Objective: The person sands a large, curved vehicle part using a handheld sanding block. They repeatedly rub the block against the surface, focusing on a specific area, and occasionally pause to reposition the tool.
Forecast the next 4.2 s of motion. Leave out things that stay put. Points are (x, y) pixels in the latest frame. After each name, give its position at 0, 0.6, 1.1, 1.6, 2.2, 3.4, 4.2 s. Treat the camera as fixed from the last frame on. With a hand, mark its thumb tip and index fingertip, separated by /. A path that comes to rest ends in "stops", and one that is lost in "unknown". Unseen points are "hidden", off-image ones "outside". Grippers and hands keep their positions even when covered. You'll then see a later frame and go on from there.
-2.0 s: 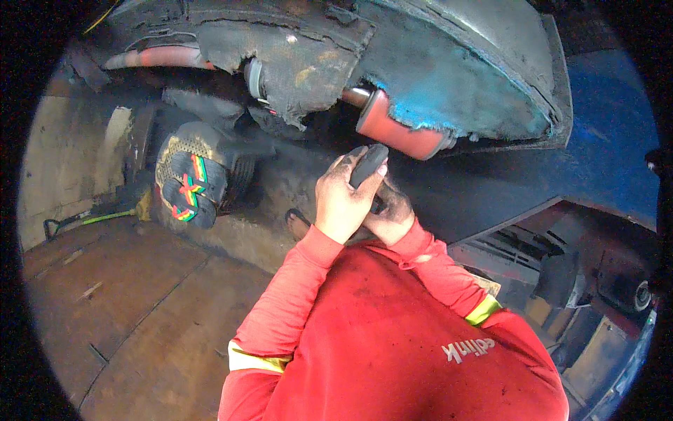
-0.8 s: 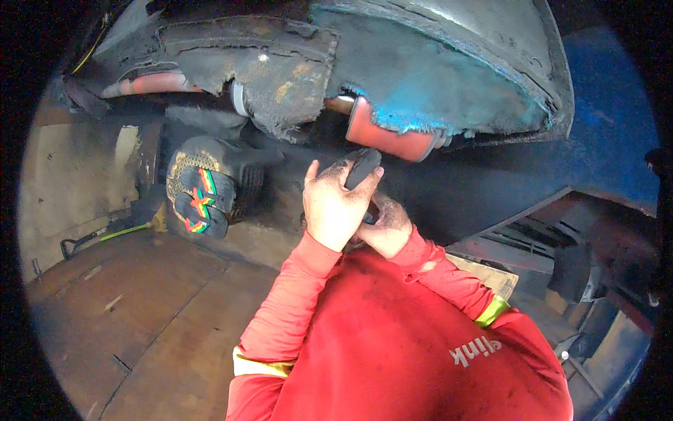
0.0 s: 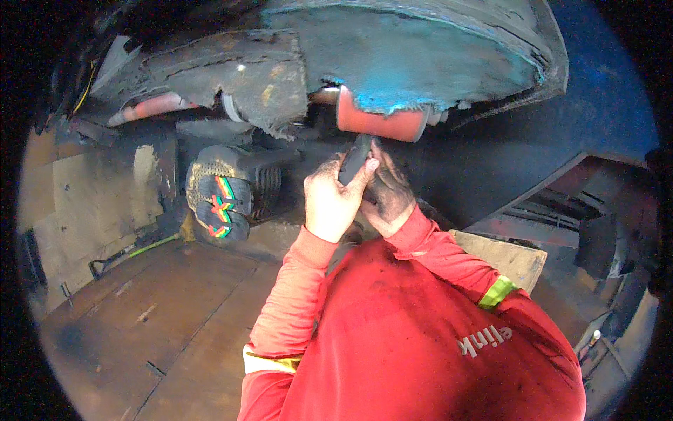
left hand: (375, 167)/(355, 160) (379, 153)/(354, 161) (371, 148)/(351, 161) (370, 154)/(349, 165) (374, 170)/(356, 152) (373, 175)/(357, 160) (374, 174)/(350, 184)
right hand: (359, 196)/(358, 156) (361, 202)/(357, 169) (357, 207)/(350, 177) (344, 215)/(344, 175) (361, 199)/(357, 162) (362, 206)/(357, 168) (356, 207)/(350, 167)

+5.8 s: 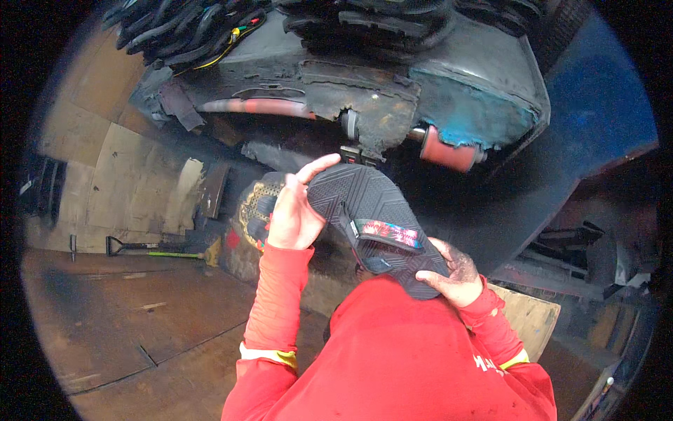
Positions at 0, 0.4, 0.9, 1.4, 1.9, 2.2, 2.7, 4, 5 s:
black flip-flop with pink patterned strap: (376, 225) (409, 220) (423, 185) (428, 188) (422, 197) (392, 235) (420, 215) hidden hidden
black flip-flop with red-yellow-green strap: (267, 227) (267, 227) (267, 227) (267, 227) (267, 227) (267, 227) (267, 227) hidden (289, 237)
left hand: (277, 173)/(338, 159) (398, 199)/(401, 194) (439, 182)/(423, 179) (442, 185)/(428, 185) (411, 189)/(411, 183) (351, 208)/(350, 184) (329, 217)/(331, 176) (192, 40)/(210, 37) (272, 258)/(271, 259)
right hand: (418, 280)/(420, 241) (412, 266)/(434, 204) (406, 221)/(420, 187) (415, 224)/(424, 191) (422, 240)/(435, 198) (444, 268)/(448, 230) (544, 251)/(531, 174) unknown

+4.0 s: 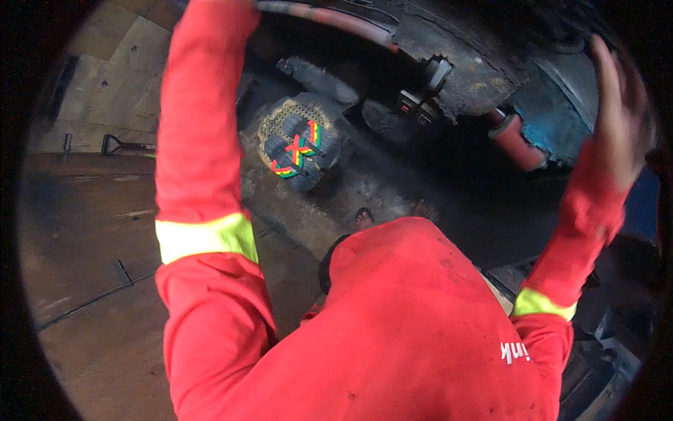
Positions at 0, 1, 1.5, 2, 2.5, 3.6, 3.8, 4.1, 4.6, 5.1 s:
black flip-flop with red-yellow-green strap: hidden (316, 168) (468, 178) (492, 162) (491, 163) (493, 169) (492, 165) (488, 172) (474, 170) (485, 172)
left hand: outside (289, 184)/(287, 185) (457, 185)/(448, 171) (491, 169)/(476, 164) (492, 168)/(478, 165) (491, 180)/(477, 176) (491, 173)/(477, 171) (481, 186)/(470, 178) (466, 193)/(463, 157) (491, 180)/(485, 172)

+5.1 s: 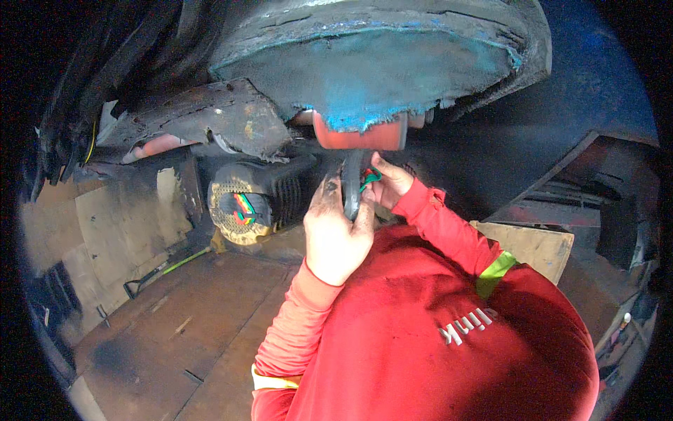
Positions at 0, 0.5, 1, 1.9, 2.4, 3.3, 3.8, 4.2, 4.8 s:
black flip-flop with red-yellow-green strap: (354, 183) (354, 187) (366, 165) (355, 177) (347, 185) (348, 178) (345, 193) (353, 210) (365, 200)
left hand: (364, 191)/(352, 185) (358, 210)/(348, 193) (369, 183)/(363, 167) (366, 204)/(354, 180) (361, 225)/(347, 191) (354, 222)/(350, 185) (349, 245)/(344, 206) (357, 261)/(334, 216) (379, 167)/(371, 168)
right hand: (373, 154)/(358, 165) (372, 153)/(356, 159) (388, 152)/(377, 160) (375, 152)/(361, 157) (368, 157)/(360, 162) (364, 151)/(352, 155) (364, 164)/(357, 156) (360, 237)/(386, 149) (366, 221)/(357, 164)

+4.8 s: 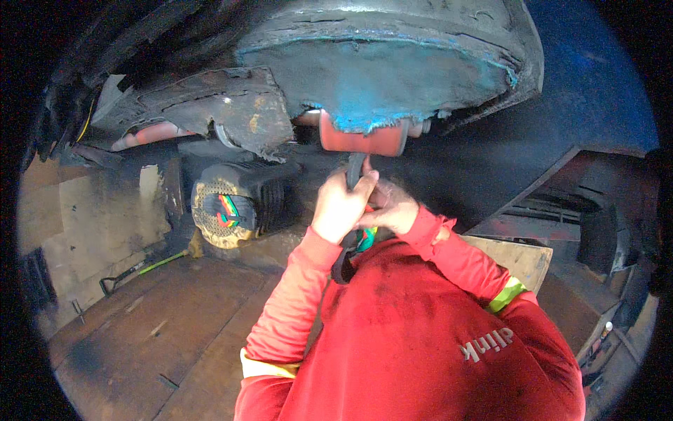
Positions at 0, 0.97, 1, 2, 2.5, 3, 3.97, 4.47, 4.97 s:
black flip-flop with red-yellow-green strap: (354, 205) (363, 189) (364, 190) (357, 183) (363, 175) (361, 171) (363, 167) (349, 187) (345, 173)
left hand: (371, 174)/(362, 175) (370, 162)/(352, 179) (372, 161)/(353, 178) (365, 171)/(343, 185) (375, 177)/(364, 172) (374, 162)/(351, 175) (372, 176)/(361, 172) (331, 217)/(329, 200) (355, 178)/(344, 176)
right hand: (355, 226)/(349, 171) (360, 218)/(349, 184) (362, 214)/(351, 182) (348, 222)/(352, 184) (377, 203)/(375, 176) (357, 204)/(356, 178) (377, 190)/(366, 169) (374, 168)/(357, 170) (371, 157)/(352, 161)

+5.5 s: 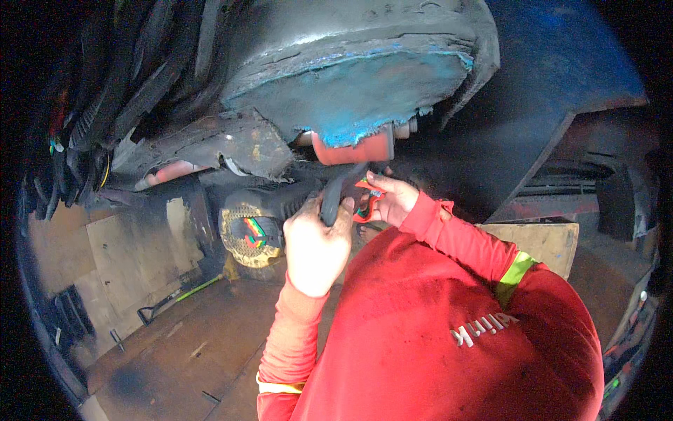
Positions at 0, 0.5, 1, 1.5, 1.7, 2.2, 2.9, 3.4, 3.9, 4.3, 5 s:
black flip-flop with red-yellow-green strap: (343, 187) (339, 190) (343, 196) (350, 202) (349, 214) (353, 213) (354, 216) (363, 227) (370, 205) stops
left hand: (345, 206)/(338, 196) (341, 210)/(336, 210) (344, 227)/(337, 224) (343, 236)/(338, 235) (346, 253)/(339, 256) (354, 257)/(347, 250) (367, 249)/(345, 222) (363, 194)/(360, 194) (370, 196)/(359, 169) (369, 179)/(359, 184) (363, 179)/(365, 182)
right hand: (372, 173)/(355, 184) (365, 171)/(348, 181) (369, 176)/(352, 184) (370, 170)/(354, 182) (368, 181)/(356, 177) (370, 176)/(363, 165) (363, 228)/(371, 167) (365, 237)/(365, 169) (374, 230)/(365, 168) (365, 239)/(353, 191) (379, 234)/(364, 187)

